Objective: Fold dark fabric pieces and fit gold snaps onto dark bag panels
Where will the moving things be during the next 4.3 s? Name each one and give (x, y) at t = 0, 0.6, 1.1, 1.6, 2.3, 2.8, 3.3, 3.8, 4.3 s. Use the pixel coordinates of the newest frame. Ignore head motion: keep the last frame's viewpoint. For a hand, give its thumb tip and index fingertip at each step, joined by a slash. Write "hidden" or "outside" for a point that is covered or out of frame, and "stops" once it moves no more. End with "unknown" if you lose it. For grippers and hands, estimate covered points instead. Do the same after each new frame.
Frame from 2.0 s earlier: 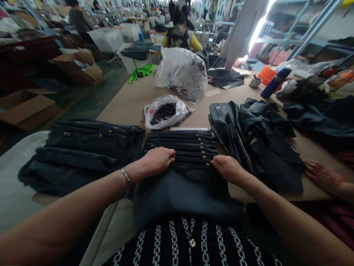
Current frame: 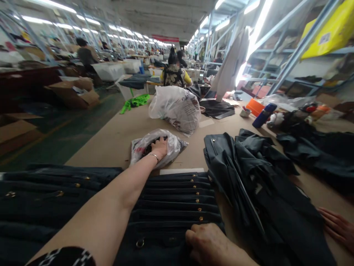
dark zippered bag panel: (163, 248) (161, 257) (162, 255) outside stops
handful of black and gold zipper pulls: hidden (158, 142) (154, 146) (161, 155) (176, 176) (184, 164) (189, 169) (187, 169) (185, 165)
left hand: (168, 145)/(169, 142) (162, 136)/(162, 137) (160, 135)/(157, 140) unknown
right hand: (196, 255)/(191, 247) (197, 254)/(193, 249) (199, 254)/(193, 248) (191, 185)/(189, 178) (192, 171)/(193, 172) (195, 170)/(194, 169) (200, 175)/(196, 175) (199, 175)/(196, 176) (186, 164)/(189, 167)

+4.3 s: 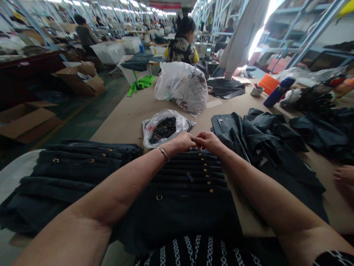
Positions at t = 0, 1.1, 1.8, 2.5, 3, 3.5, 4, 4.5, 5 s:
handful of black and gold zipper pulls: (192, 140) (195, 149) (188, 145) (196, 150) (199, 152) (198, 152) (198, 152) (194, 151) (202, 152)
left hand: (199, 146)/(196, 148) (197, 153)/(196, 154) (188, 150)/(188, 151) (201, 153)/(199, 154) (202, 156)/(199, 158) (201, 157)/(199, 157) (198, 157)/(196, 159) (195, 155)/(196, 154) (207, 157)/(202, 160)
right hand: (194, 139)/(196, 142) (204, 154)/(200, 154) (200, 158)/(194, 160) (202, 156)/(202, 159) (206, 157)/(205, 157) (206, 157)/(204, 158) (207, 159)/(205, 160) (203, 153)/(201, 154) (204, 150)/(207, 153)

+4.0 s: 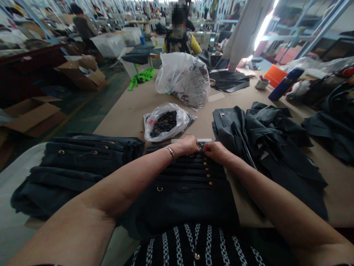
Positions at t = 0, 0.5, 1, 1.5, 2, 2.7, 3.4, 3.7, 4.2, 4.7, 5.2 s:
handful of black and gold zipper pulls: (198, 146) (194, 145) (201, 145) (201, 151) (201, 152) (197, 148) (201, 155) (201, 154) (195, 153) (197, 150) (196, 155)
left hand: (198, 151)/(196, 152) (195, 149)/(196, 147) (206, 150)/(202, 153) (202, 155)/(198, 159) (201, 156)/(197, 159) (202, 141)/(199, 148) (202, 159)/(199, 162) (201, 159)/(197, 161) (205, 143)/(204, 149) (199, 140)/(201, 147) (202, 140)/(200, 149)
right hand: (207, 153)/(204, 154) (202, 146)/(201, 147) (204, 143)/(206, 146) (209, 157)/(205, 157) (208, 157)/(206, 159) (193, 155)/(197, 153) (209, 163)/(205, 163) (208, 162)/(206, 162) (199, 154)/(199, 154) (195, 155)/(197, 153) (209, 150)/(211, 148)

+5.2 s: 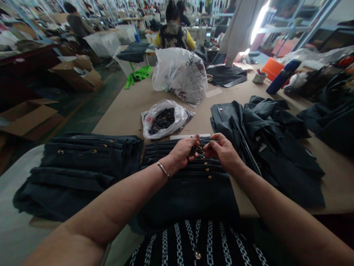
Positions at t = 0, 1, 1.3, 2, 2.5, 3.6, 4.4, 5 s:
handful of black and gold zipper pulls: (195, 150) (204, 156) (204, 156) (201, 156) (197, 149) (205, 163) (201, 164) (192, 163)
left hand: (200, 135)/(198, 144) (205, 161)/(202, 165) (205, 160)/(202, 164) (202, 161)/(199, 163) (201, 148)/(201, 150) (210, 165)/(204, 168) (202, 168)/(199, 172) (201, 144)/(205, 156)
right hand: (207, 143)/(209, 142) (211, 160)/(208, 163) (211, 162)/(207, 164) (211, 163)/(207, 163) (200, 157)/(201, 159) (212, 167)/(213, 171) (212, 169)/(210, 172) (200, 164)/(200, 162)

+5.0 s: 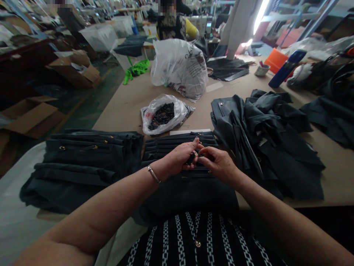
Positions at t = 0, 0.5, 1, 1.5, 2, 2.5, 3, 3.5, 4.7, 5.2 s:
handful of black and gold zipper pulls: (192, 157) (198, 153) (203, 150) (200, 152) (207, 163) (205, 164) (173, 139) hidden hidden hidden
left hand: (200, 139)/(205, 150) (195, 134)/(202, 146) (205, 133)/(205, 143) (203, 140)/(201, 147) (210, 169)/(207, 172) (205, 169)/(202, 173) (182, 137)/(178, 140) unknown
right hand: (200, 158)/(199, 157) (196, 158)/(198, 156) (196, 153)/(197, 151) (214, 148)/(213, 149) (214, 170)/(213, 172) (214, 170)/(211, 172) (212, 172)/(213, 173) (227, 158)/(223, 159) (260, 174)/(251, 161) (281, 172)/(273, 160)

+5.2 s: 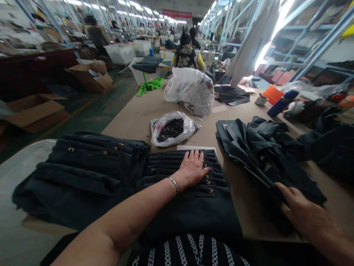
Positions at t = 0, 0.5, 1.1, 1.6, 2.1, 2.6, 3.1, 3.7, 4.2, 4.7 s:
yellow-tipped mallet: (272, 185) (248, 171) (221, 154) (218, 158) (222, 156) (220, 171) (225, 176) (229, 185) (231, 191) (231, 201)
left hand: (209, 168)/(202, 154) (205, 167)/(196, 154) (203, 162)/(196, 154) (197, 164)/(196, 153) (197, 163)/(196, 153) (197, 163)/(196, 153) (198, 163)/(196, 152) (207, 195)/(201, 174) stops

